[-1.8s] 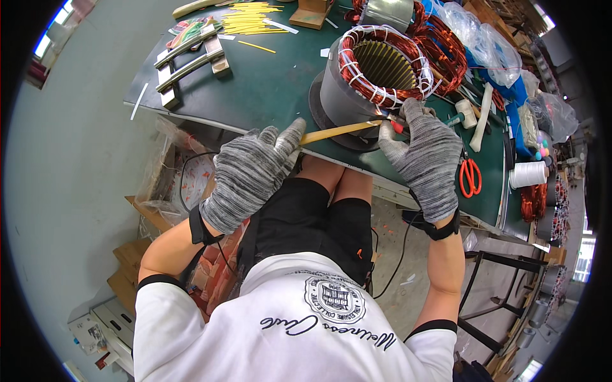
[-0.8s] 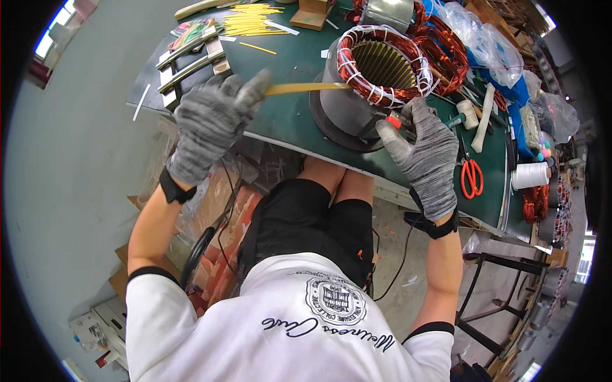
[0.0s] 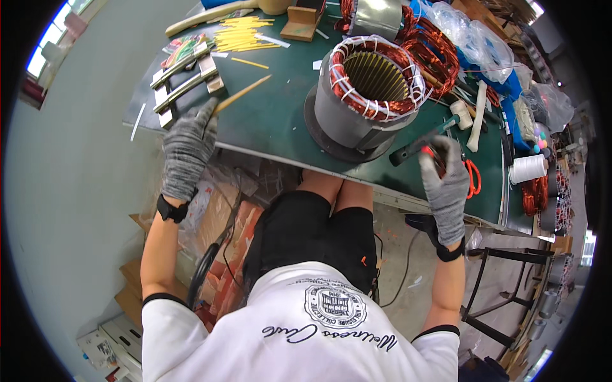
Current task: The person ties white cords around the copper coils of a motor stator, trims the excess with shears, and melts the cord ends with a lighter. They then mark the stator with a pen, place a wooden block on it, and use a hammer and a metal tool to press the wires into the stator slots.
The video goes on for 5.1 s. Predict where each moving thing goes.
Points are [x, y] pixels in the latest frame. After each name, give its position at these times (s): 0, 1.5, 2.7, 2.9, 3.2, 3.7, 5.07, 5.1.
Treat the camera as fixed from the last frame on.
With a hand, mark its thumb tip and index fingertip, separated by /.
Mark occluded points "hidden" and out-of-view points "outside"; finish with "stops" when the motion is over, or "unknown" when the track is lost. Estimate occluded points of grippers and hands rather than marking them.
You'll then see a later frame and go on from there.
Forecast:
copper-wound stator with white ties: [366, 94] [367, 98] [372, 100] [376, 100] [374, 102] [373, 94] [359, 143] [359, 143]
flat bamboo stick: [237, 96] [257, 73] stops
red lighter: [429, 154] hidden hidden hidden hidden hidden [506, 141] [506, 141]
long white flat bar: [478, 117] [481, 95] [420, 50] [389, 60] [387, 62] [430, 97] [493, 134] [493, 134]
white-headed mallet with green handle: [435, 132] [435, 132] [435, 132] [435, 132] [435, 132] [435, 132] [455, 135] [456, 133]
left hand: [215, 121]/[215, 100] [302, 59]/[307, 45] [299, 48]/[319, 51] [297, 51]/[314, 52] [299, 57]/[317, 57] [302, 61]/[317, 60] [161, 22]/[166, 28] [158, 33]/[165, 37]
right hand: [421, 155]/[432, 142] [471, 102]/[470, 100] [466, 89]/[456, 67] [446, 97]/[430, 67] [452, 108]/[440, 73] [474, 166]/[475, 133] [426, 165]/[434, 160] [435, 163]/[438, 162]

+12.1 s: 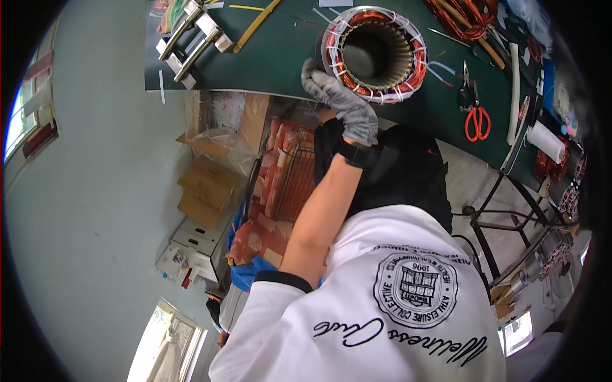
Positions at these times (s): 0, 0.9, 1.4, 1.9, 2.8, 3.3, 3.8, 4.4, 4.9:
copper-wound stator with white ties: [373, 55] [392, 53] [363, 61] [357, 58] [360, 66] [360, 66] [360, 66] [370, 62] [375, 60]
white-headed mallet with green handle: hidden hidden [484, 68] [449, 63] stops
round stepped wooden block: hidden hidden hidden outside outside outside [412, 51] [406, 56] [420, 45]
left hand: [298, 81]/[292, 69] [325, 63]/[323, 49] [324, 54]/[314, 35] [324, 31]/[315, 18] outside outside [374, 75]/[354, 23] [366, 81]/[369, 56] [378, 90]/[386, 68]

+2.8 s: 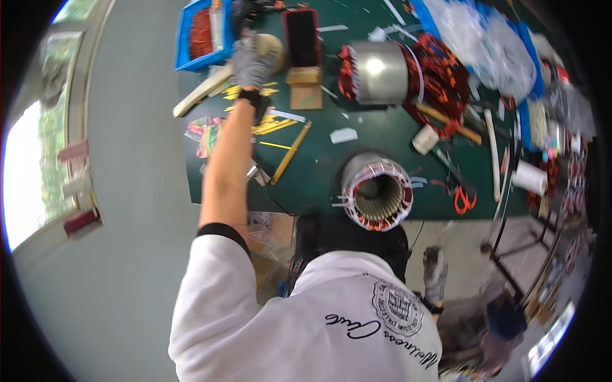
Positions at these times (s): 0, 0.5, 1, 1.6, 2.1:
copper-wound stator with white ties: [375, 191] [375, 191] [375, 191] [383, 183] [387, 187]
round stepped wooden block: [266, 53] [289, 152] [405, 212] [404, 203] [410, 207]
left hand: [282, 54]/[258, 31] [264, 162]/[217, 129] [386, 209]/[372, 179] [381, 210]/[382, 189] [389, 220]/[393, 204]
right hand: [442, 250]/[433, 247] [431, 228]/[425, 228] [435, 215]/[431, 217] [419, 182]/[427, 156] [471, 167]/[473, 157]

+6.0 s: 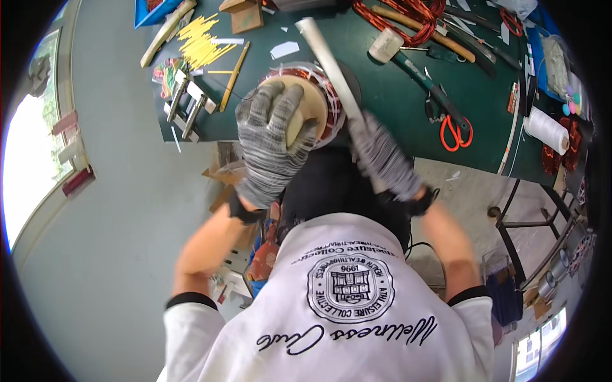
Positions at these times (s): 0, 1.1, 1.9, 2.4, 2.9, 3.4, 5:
copper-wound stator with white ties: [323, 100] [325, 106] [325, 107] [324, 110] [331, 109] [322, 106] [306, 109]
long white flat bar: [341, 91] [339, 98] [347, 89] [347, 95] [390, 76] [377, 89] [493, 111]
round stepped wooden block: [297, 111] [298, 117] [298, 119] [300, 120] [308, 119] [298, 115] outside
left hand: [317, 124]/[310, 93] [301, 142]/[312, 118] [303, 130]/[307, 103] [314, 120]/[309, 99] [315, 108]/[308, 88] [306, 128]/[292, 82] [284, 80]/[288, 61]
right hand: [363, 131]/[364, 121] [345, 130]/[344, 125] [358, 111]/[361, 119] [387, 91]/[378, 103] [380, 115]/[375, 116] [387, 116]/[382, 122] [506, 109]/[513, 106]

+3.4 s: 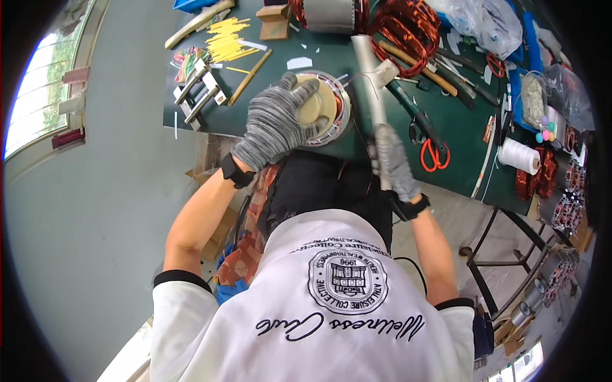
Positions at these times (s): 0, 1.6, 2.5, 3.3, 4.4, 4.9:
copper-wound stator with white ties: [330, 107] [310, 114] [313, 103] [316, 98] stops
long white flat bar: [375, 103] [470, 138] stops
round stepped wooden block: [312, 105] outside stops
dark flat metal tool: [503, 122] [498, 123] [492, 166] [343, 189] [346, 183] [361, 167]
left hand: [312, 123]/[311, 82] [298, 85]/[305, 71] [313, 124]/[319, 110] [347, 142]/[361, 141] [349, 143]/[357, 141] [343, 145]/[355, 143]
right hand: [379, 128]/[373, 136] [483, 144]/[490, 142] [500, 155]/[494, 144] [353, 165]/[361, 167] [365, 161]/[360, 157] [365, 161]/[361, 158]

